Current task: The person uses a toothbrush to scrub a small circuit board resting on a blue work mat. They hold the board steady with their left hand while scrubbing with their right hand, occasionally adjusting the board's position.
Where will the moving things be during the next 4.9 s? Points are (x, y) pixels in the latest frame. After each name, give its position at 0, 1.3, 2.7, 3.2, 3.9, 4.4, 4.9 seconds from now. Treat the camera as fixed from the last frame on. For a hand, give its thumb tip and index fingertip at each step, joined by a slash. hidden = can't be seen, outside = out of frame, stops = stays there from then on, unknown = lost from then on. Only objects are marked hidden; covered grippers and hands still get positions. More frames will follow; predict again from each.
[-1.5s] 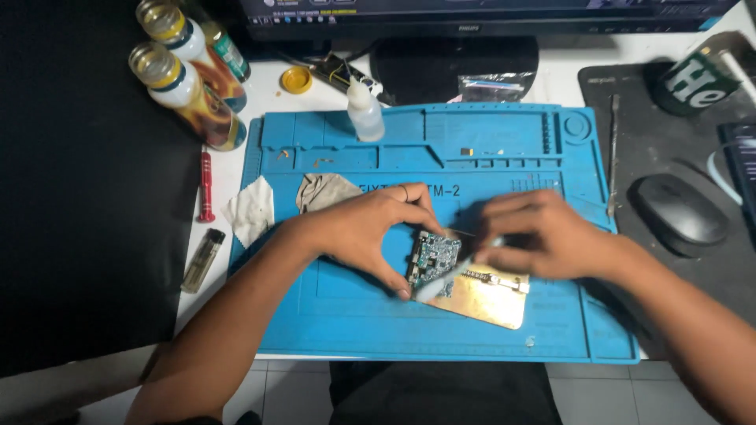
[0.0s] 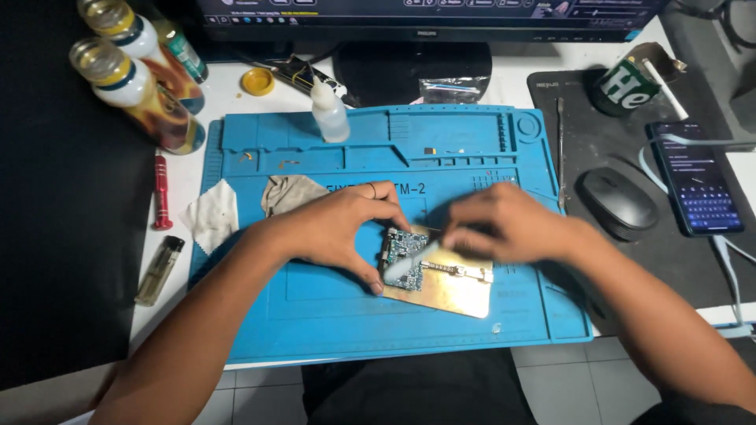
light blue toothbrush: (423, 254) (431, 238) (434, 235) (440, 222) (438, 223) (430, 251) (425, 267)
right hand: (448, 235)/(455, 235) (456, 232)/(462, 231) (456, 230)/(465, 232) (458, 223)/(468, 226) (456, 223)/(471, 228) (448, 240)/(461, 242) (447, 243)/(460, 245)

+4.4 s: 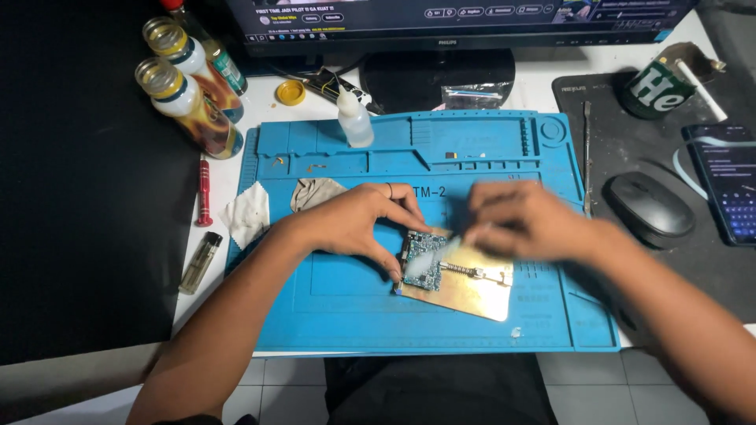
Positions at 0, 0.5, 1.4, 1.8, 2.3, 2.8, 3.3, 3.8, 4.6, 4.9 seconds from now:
light blue toothbrush: (446, 250) (441, 266) (448, 232) (449, 227) (446, 241) (442, 263) (446, 255) (447, 254) (447, 240) (447, 220)
right hand: (464, 240)/(477, 243) (463, 243)/(476, 246) (467, 231)/(481, 233) (466, 228)/(478, 230) (465, 236)/(480, 236) (462, 243)/(477, 245) (462, 241)/(479, 241) (462, 240)/(478, 242) (464, 231)/(480, 232) (465, 226)/(481, 228)

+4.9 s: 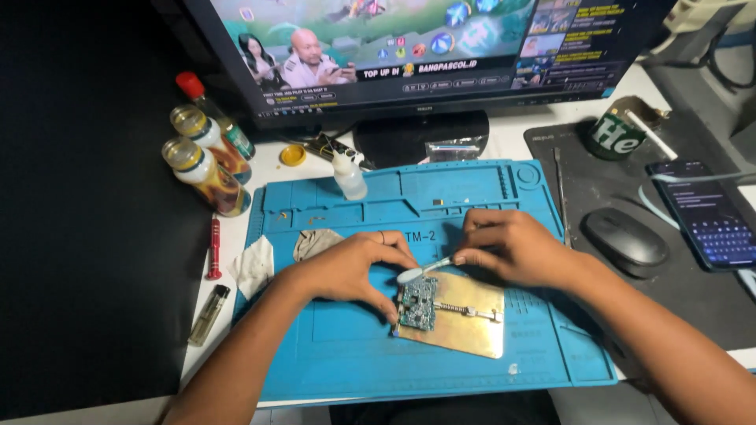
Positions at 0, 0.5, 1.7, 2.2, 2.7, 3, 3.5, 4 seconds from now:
light blue toothbrush: (435, 266) (434, 305) (432, 283) (436, 274) (436, 311) (438, 299) (436, 295) (438, 287)
right hand: (451, 270)/(467, 271) (449, 283)/(463, 286) (449, 280)/(460, 279) (451, 276)/(462, 277) (451, 289)/(460, 291) (453, 285)/(465, 286) stops

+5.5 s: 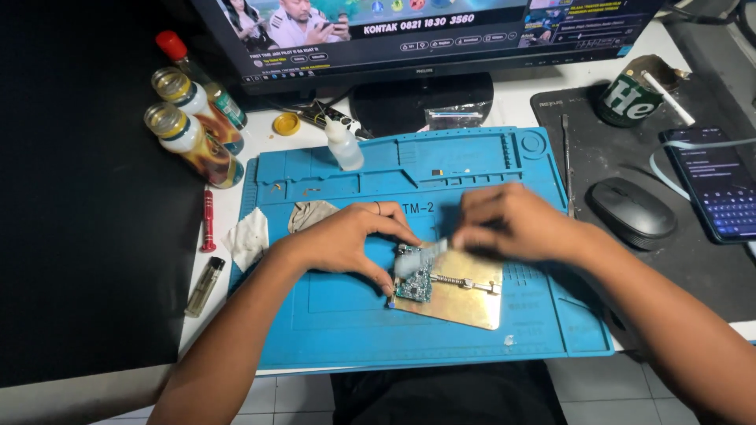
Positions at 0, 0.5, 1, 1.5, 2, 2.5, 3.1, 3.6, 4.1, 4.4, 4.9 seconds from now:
light blue toothbrush: (433, 250) (436, 269) (431, 246) (436, 277) (432, 241) (431, 273) (434, 241) (430, 284) (435, 238) (433, 248) (433, 273)

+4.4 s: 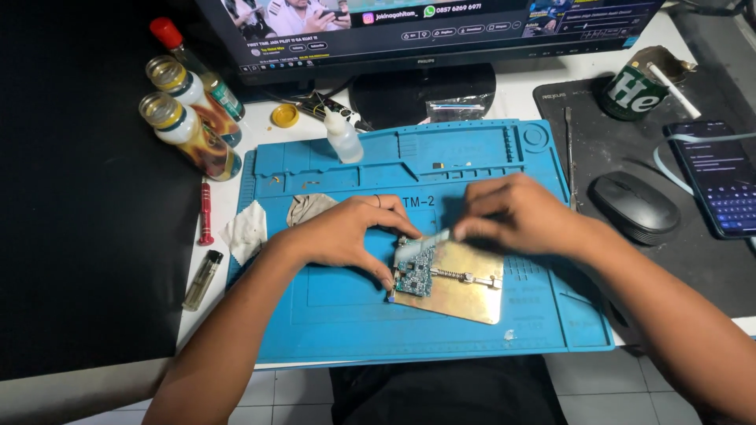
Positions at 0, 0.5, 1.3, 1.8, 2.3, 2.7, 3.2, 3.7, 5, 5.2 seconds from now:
light blue toothbrush: (433, 241) (434, 266) (429, 258) (437, 253) (431, 252) (438, 236) (432, 270) (429, 261) (441, 234) (430, 287)
right hand: (456, 242)/(468, 243) (452, 250)/(470, 251) (453, 247)/(468, 250) (456, 248)/(471, 248) (454, 245)/(469, 250) (457, 236)/(471, 240) (446, 256)/(459, 254) (447, 250)/(457, 248) (456, 236)/(464, 231) (445, 263)/(456, 257)

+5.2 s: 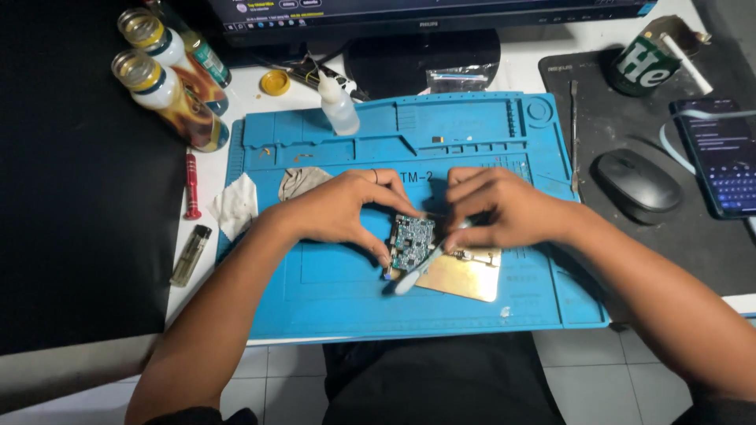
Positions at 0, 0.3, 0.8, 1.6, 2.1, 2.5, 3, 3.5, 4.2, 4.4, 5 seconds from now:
light blue toothbrush: (428, 262) (437, 227) (425, 257) (425, 257) (428, 251) (425, 257) (429, 244) (433, 237) (437, 221) (430, 240) (440, 215)
right hand: (444, 237)/(455, 232) (454, 220)/(467, 216) (443, 235)/(455, 229) (442, 235)/(456, 228) (444, 235)/(457, 228) (443, 237)/(459, 233) (446, 232)/(460, 229) (450, 227)/(464, 223) (453, 216)/(467, 213) (447, 230)/(462, 226) (453, 215)/(468, 212)

